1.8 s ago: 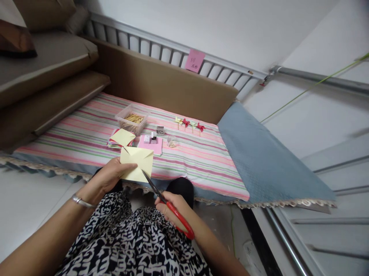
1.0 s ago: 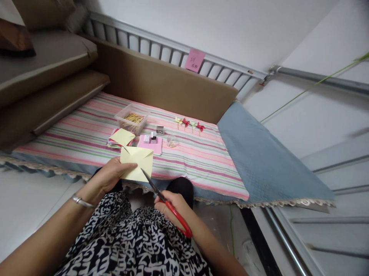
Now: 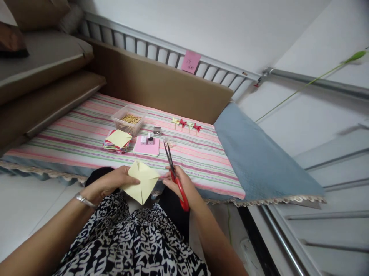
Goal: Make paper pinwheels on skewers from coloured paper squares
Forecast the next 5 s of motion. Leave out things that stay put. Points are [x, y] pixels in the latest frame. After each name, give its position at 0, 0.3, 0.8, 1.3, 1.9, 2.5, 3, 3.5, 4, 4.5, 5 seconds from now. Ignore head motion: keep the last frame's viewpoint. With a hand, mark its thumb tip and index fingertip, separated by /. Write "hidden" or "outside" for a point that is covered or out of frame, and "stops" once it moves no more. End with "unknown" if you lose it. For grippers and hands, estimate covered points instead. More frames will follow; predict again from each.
pale yellow paper square: [142, 182] [142, 180] [141, 169] [133, 165] [135, 165] [135, 165] [135, 166] [136, 167] [126, 160] [132, 158] [137, 160]
red-handled scissors: [175, 175] [163, 167] [162, 171] [164, 199] [164, 199] [163, 199] [163, 199] [164, 200] [190, 171] [191, 160] [191, 163]
left hand: [141, 182]/[145, 179] [142, 179]/[146, 177] [145, 171]/[146, 165] [136, 167]/[137, 161] [139, 167]/[140, 162] [138, 168]/[139, 163] [138, 168]/[139, 164] [139, 169]/[139, 163] [128, 162]/[129, 156] [135, 161]/[136, 155] [136, 165]/[140, 161]
right hand: [164, 183]/[165, 171] [154, 175]/[154, 164] [153, 171]/[158, 164] [155, 204]/[154, 199] [153, 204]/[154, 205] [153, 204]/[154, 204] [154, 204]/[155, 206] [157, 206]/[155, 205] [188, 173]/[188, 169] [180, 161]/[179, 157] [154, 163]/[151, 154]

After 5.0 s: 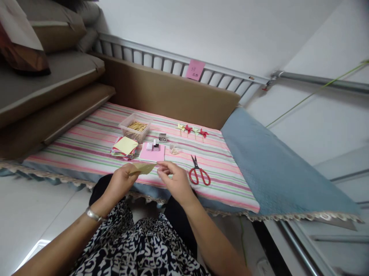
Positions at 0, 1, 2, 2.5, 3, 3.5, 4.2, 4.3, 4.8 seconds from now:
pale yellow paper square: [142, 168] [143, 165] [140, 169] [140, 170] [142, 173] [142, 173] [147, 185] [147, 185] [150, 172]
left hand: [141, 173]/[145, 169] [135, 162]/[146, 165] [139, 169]/[141, 164] [143, 176]/[142, 168] [146, 179]/[147, 172] [146, 179]/[146, 173] [146, 189]/[150, 178] [147, 187]/[149, 177] [150, 177]/[150, 174]
right hand: [159, 171]/[156, 162] [150, 175]/[145, 171] [155, 181]/[148, 179] [147, 183]/[145, 184] [147, 177]/[146, 178] [146, 178]/[146, 178] [147, 186]/[146, 163] [147, 185]/[146, 164] [150, 172]/[159, 158]

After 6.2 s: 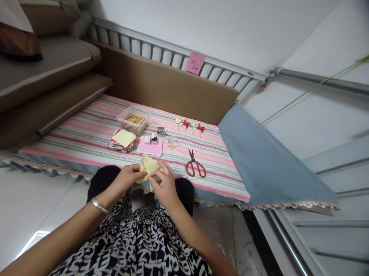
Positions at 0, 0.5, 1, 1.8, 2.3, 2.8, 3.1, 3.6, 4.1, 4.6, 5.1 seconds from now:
pale yellow paper square: [148, 169] [147, 168] [148, 174] [151, 172] [143, 168] [141, 167] [145, 170] [145, 173] [144, 174] [148, 179] [151, 171]
left hand: [149, 173]/[145, 175] [149, 174]/[148, 176] [147, 178]/[143, 178] [149, 170]/[150, 168] [144, 167]/[143, 168] [143, 167]/[142, 166] [148, 172]/[147, 170] [149, 177]/[150, 174] [150, 176]/[150, 173] [150, 183]/[150, 183] [150, 171]/[150, 171]
right hand: [151, 177]/[149, 177] [150, 175]/[150, 176] [153, 173]/[157, 155] [152, 169]/[156, 156] [155, 170]/[160, 157] [151, 179]/[147, 177] [152, 176]/[149, 176] [151, 176]/[149, 177] [151, 176]/[149, 176] [150, 181]/[147, 163] [154, 170]/[157, 156]

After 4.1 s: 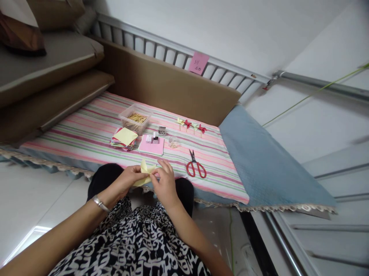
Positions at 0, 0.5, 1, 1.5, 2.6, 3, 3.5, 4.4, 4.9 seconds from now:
left hand: [151, 175]/[152, 172] [151, 182]/[151, 182] [152, 170]/[152, 170] [150, 168]/[149, 167] [152, 171]/[150, 169] stops
right hand: [152, 175]/[151, 175] [152, 180]/[148, 162] [155, 169]/[158, 155] [153, 168]/[157, 157] [151, 173]/[152, 174] [153, 172]/[151, 173] [153, 172]/[152, 173] [152, 172]/[152, 171] [154, 171]/[156, 166]

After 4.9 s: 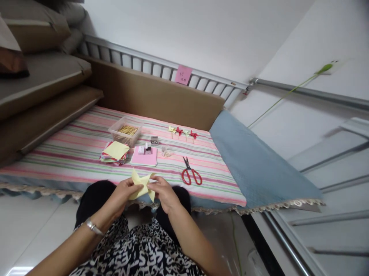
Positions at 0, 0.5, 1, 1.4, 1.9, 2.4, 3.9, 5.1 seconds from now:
pale yellow paper square: [142, 186] [139, 168] [126, 134] [130, 139] [134, 138] [132, 135] [143, 143] [144, 143]
left hand: [145, 186]/[145, 184] [144, 168]/[142, 168] [127, 134]/[128, 134] [130, 138]/[132, 138] [134, 137]/[135, 138] [134, 135]/[133, 136] [148, 142]/[148, 143] [148, 143]/[148, 143]
right hand: [147, 185]/[150, 179] [141, 169]/[143, 170] [152, 147]/[149, 149] [150, 152]/[149, 152] [147, 151]/[148, 151] [149, 146]/[150, 149] [147, 145]/[146, 145] [148, 143]/[149, 145]

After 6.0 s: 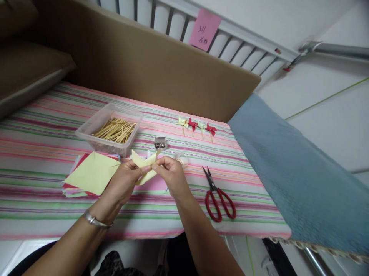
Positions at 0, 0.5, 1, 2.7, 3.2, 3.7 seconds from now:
pale yellow paper square: [146, 166] [145, 165] [143, 164] outside [65, 168] [131, 180]
wooden skewer: hidden hidden hidden hidden [122, 121] [165, 170]
right hand: [152, 165]/[155, 168] [152, 164]/[155, 165] [151, 166]/[157, 157] [96, 115]/[102, 114] [135, 120]/[133, 120] [165, 155]/[160, 149]

